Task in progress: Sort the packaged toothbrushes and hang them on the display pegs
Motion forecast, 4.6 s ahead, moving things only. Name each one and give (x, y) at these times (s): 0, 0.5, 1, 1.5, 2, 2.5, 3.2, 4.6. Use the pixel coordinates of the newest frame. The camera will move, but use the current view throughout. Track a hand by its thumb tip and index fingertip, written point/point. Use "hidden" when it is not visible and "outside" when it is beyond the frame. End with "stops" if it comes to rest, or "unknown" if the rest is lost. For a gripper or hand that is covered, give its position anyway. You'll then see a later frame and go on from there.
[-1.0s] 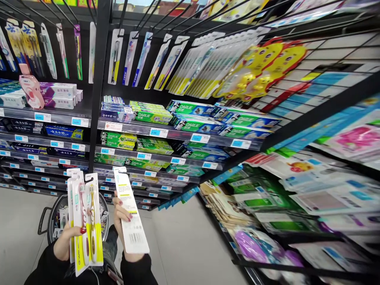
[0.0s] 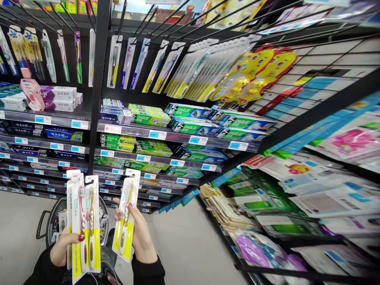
bunch of packaged toothbrushes: (84, 226) (85, 229) (88, 233) (86, 227) (88, 229) (87, 228) (86, 227) (79, 223)
gold toothbrush pack: (126, 215) (114, 226) (104, 233) hidden hidden hidden hidden (119, 215)
pink toothbrush pack: (78, 227) (79, 232) (83, 235) (93, 233) (134, 228) (134, 215) (105, 225) (90, 218)
left hand: (82, 237)/(87, 211) (83, 242)/(89, 214) (85, 250)/(95, 218) (91, 243)/(97, 219) (87, 237)/(93, 214) (86, 237)/(93, 222) (86, 240)/(95, 223) (83, 219)/(78, 202)
right hand: (127, 203)/(122, 197) (114, 206)/(109, 204) (103, 217)/(102, 211) (92, 224)/(95, 218) (128, 211)/(122, 211) (128, 201)/(124, 198) (105, 215)/(104, 211) (122, 201)/(123, 205)

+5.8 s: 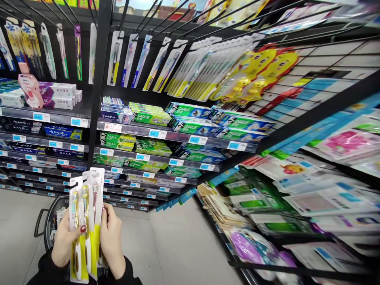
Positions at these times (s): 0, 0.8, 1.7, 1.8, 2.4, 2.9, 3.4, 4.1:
bunch of packaged toothbrushes: (84, 226) (84, 236) (83, 228) (83, 227) (79, 227) (78, 230) (83, 231) (81, 231)
gold toothbrush pack: (101, 222) hidden (119, 222) (117, 220) (110, 220) (111, 209) (97, 224) (93, 214)
pink toothbrush pack: (95, 218) (95, 233) (85, 226) (85, 225) (82, 225) (79, 226) (84, 228) (112, 225)
left hand: (87, 222)/(79, 202) (87, 226)/(90, 210) (84, 223)/(81, 217) (84, 222)/(82, 208) (79, 224)/(81, 209) (76, 225)/(87, 208) (81, 230)/(87, 211) (83, 222)/(79, 210)
right hand: (104, 208)/(98, 205) (100, 219)/(100, 204) (120, 214)/(121, 211) (112, 216)/(119, 211) (113, 213)/(117, 213) (115, 203)/(119, 204) (98, 219)/(99, 220) (120, 216)/(113, 210)

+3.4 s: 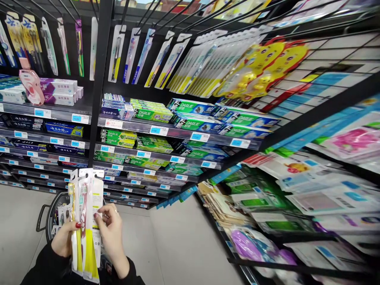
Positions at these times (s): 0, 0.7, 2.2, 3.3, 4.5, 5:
gold toothbrush pack: (97, 218) (94, 208) hidden hidden hidden hidden
pink toothbrush pack: (85, 222) (112, 219) (99, 230) hidden hidden hidden
gold toothbrush pack: hidden hidden (88, 230) (127, 224) (107, 230) (106, 231)
gold toothbrush pack: hidden hidden hidden (76, 221) (81, 224) (82, 228)
left hand: (82, 224)/(88, 206) (84, 216)/(80, 205) (87, 225)/(85, 209) (85, 218)/(87, 212) (85, 218)/(87, 204) (86, 223)/(93, 210)
right hand: (99, 213)/(99, 214) (121, 210)/(114, 204) (102, 208)/(101, 211) (136, 201)/(125, 202) (114, 209)/(111, 208) (110, 208)/(105, 207)

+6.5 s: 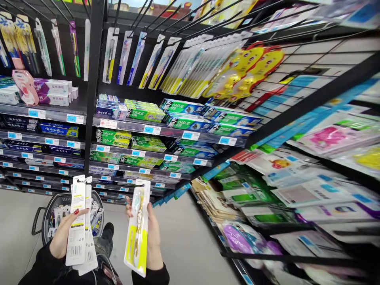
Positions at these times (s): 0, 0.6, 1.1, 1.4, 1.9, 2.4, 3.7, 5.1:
bunch of packaged toothbrushes: (80, 224) (79, 222) (79, 223) (75, 221) (80, 225) (81, 229) (72, 222) (79, 225)
gold toothbrush pack: (138, 227) (124, 233) (126, 219) (123, 223) (91, 228) (87, 231) (70, 219) hidden
gold toothbrush pack: hidden hidden hidden hidden hidden hidden (115, 214) (85, 222)
left hand: (79, 212)/(88, 208) (77, 211)/(86, 208) (81, 214)/(71, 196) (80, 216)/(80, 205) (85, 214)/(86, 207) (87, 226)/(85, 208) (79, 218)/(77, 204) (79, 211)/(81, 206)
right hand: (145, 201)/(135, 196) (115, 217)/(117, 204) (120, 198)/(123, 199) (121, 201)/(123, 198) (93, 205)/(96, 202) (93, 210)/(98, 197) (116, 196)/(106, 194) (84, 218)/(86, 218)

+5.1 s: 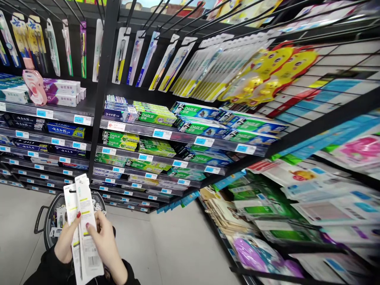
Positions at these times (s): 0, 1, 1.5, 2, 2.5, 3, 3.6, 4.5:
bunch of packaged toothbrushes: (82, 230) (83, 233) (85, 237) (82, 234) (68, 222) (81, 226) (84, 232) (79, 216)
pink toothbrush pack: hidden hidden hidden (112, 241) (128, 230) (105, 227) (95, 227) (84, 215)
gold toothbrush pack: hidden (113, 216) (102, 239) (93, 224) (78, 212) (89, 222) hidden hidden
gold toothbrush pack: hidden hidden hidden (78, 237) (63, 228) (73, 232) (78, 240) (115, 240)
left hand: (83, 215)/(85, 209) (85, 220)/(85, 210) (88, 226)/(93, 211) (84, 218)/(90, 212) (67, 208)/(73, 203) (81, 217)/(87, 214) (83, 221)/(90, 214) (82, 219)/(85, 213)
right hand: (88, 223)/(89, 224) (110, 214)/(108, 207) (100, 222)/(94, 211) (115, 221)/(111, 211) (127, 215)/(132, 212) (104, 214)/(104, 203) (98, 217)/(95, 204) (127, 211)/(122, 203)

